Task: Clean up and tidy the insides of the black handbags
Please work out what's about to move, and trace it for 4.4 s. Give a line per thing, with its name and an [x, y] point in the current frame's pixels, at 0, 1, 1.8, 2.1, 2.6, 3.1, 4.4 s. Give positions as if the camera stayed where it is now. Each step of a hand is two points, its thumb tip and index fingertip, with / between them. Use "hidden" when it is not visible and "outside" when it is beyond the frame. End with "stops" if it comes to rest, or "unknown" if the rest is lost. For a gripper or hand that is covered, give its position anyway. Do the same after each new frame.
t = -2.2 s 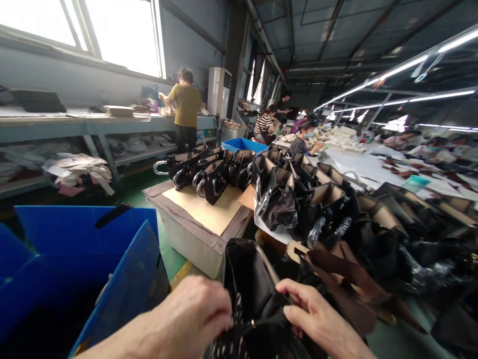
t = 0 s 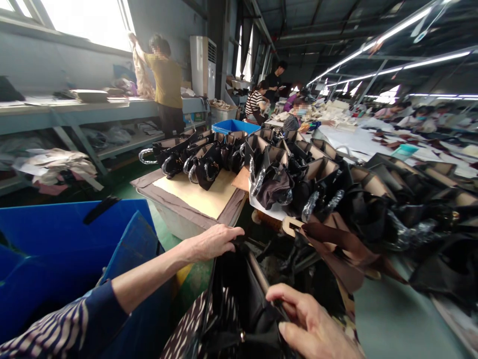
black handbag with plastic-wrapped handles: [240, 307] [236, 291] [234, 296] [235, 296] [226, 302] [224, 304] [218, 308]
left hand: [233, 248]/[241, 245] [224, 255]/[232, 258] [219, 260]/[227, 263] [221, 260]/[227, 262] [224, 263]/[229, 265] [225, 265]/[229, 268] [222, 268]/[224, 268]
right hand: [285, 330]/[267, 305] [266, 290]/[261, 276] [266, 277]/[260, 278] [263, 278]/[260, 282] [251, 273]/[252, 278] [241, 270]/[243, 276] [237, 263]/[233, 271]

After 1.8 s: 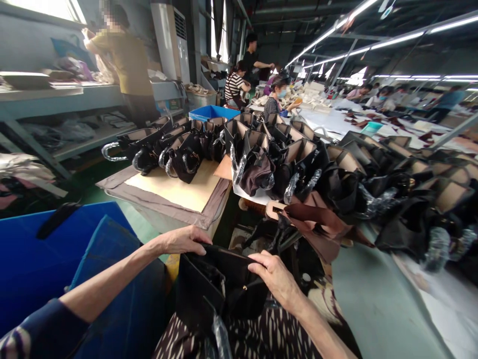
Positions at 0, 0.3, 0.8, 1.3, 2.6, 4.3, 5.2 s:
black handbag with plastic-wrapped handles: [220, 289] [221, 289] [212, 297] [210, 300] [204, 306] [253, 297] [247, 309]
left hand: [202, 256]/[211, 257] [204, 255]/[211, 257] [207, 258]/[214, 260] [209, 261]/[214, 262] [206, 263]/[209, 263] [229, 247]/[239, 245] [237, 255]/[244, 256]
right hand: [251, 264]/[246, 265] [249, 265]/[247, 269] [237, 262]/[239, 267] [227, 262]/[229, 267] [222, 256]/[218, 265] [259, 254]/[259, 258] [258, 261]/[251, 258]

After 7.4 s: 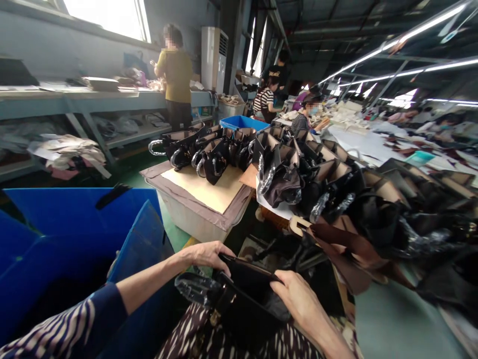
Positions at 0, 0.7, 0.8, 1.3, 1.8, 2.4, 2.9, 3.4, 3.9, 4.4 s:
black handbag with plastic-wrapped handles: [250, 304] [247, 297] [246, 297] [245, 295] [250, 295] [251, 298] [251, 297] [250, 297] [250, 298] [247, 301]
left hand: [230, 278]/[237, 270] [230, 258]/[234, 260] [230, 258]/[233, 260] [225, 252]/[235, 256] [227, 252]/[237, 255] [230, 255]/[240, 257] [238, 259]/[242, 259] [244, 274]/[246, 267] [250, 265]/[243, 267] [252, 263]/[245, 268]
right hand: [279, 283]/[283, 295] [275, 277]/[279, 288] [275, 276]/[279, 288] [270, 276]/[275, 288] [268, 271]/[277, 286] [265, 270]/[267, 277] [266, 267]/[268, 278] [264, 264]/[267, 276] [259, 268]/[260, 271] [256, 261]/[256, 270]

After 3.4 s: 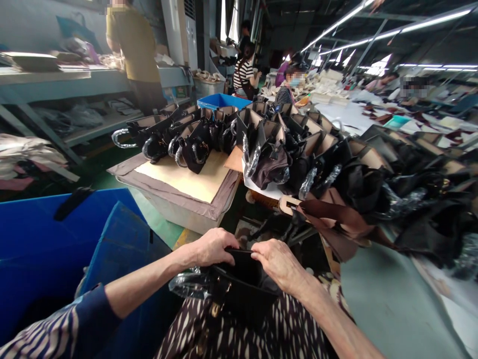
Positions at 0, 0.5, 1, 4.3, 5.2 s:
left hand: [234, 266]/[237, 258] [240, 256]/[234, 259] [242, 254]/[235, 260] [229, 250]/[236, 247] [220, 253]/[216, 251]
right hand: [254, 253]/[259, 264] [250, 257]/[251, 259] [246, 251]/[247, 260] [305, 296]/[298, 275] [274, 286]/[272, 280]

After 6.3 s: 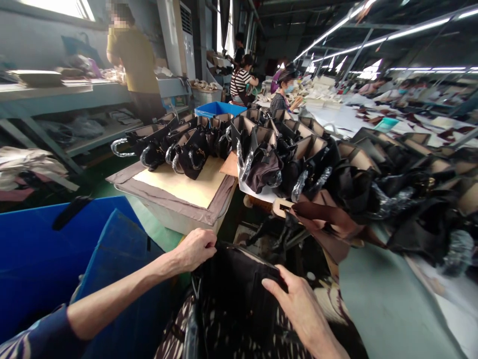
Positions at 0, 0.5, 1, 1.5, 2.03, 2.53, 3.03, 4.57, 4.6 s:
right hand: [269, 280]/[268, 272] [259, 270]/[258, 263] [264, 262]/[259, 255] [256, 264]/[256, 257] [258, 258]/[259, 268] [248, 256]/[249, 262] [244, 258]/[248, 265] [245, 255]/[253, 265] [245, 255]/[253, 265]

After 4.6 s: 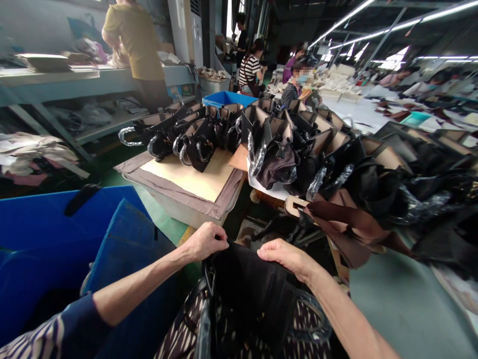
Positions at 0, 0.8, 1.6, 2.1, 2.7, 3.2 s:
black handbag with plastic-wrapped handles: [249, 296] [244, 300] [230, 299] stops
left hand: [226, 244]/[224, 249] [231, 249]/[227, 247] [218, 248]/[228, 247] [226, 247]/[232, 246] stops
right hand: [257, 254]/[265, 265] [239, 245]/[240, 251] [251, 250]/[253, 255] [245, 246]/[242, 242] [246, 244]/[244, 249] [243, 243]/[237, 241]

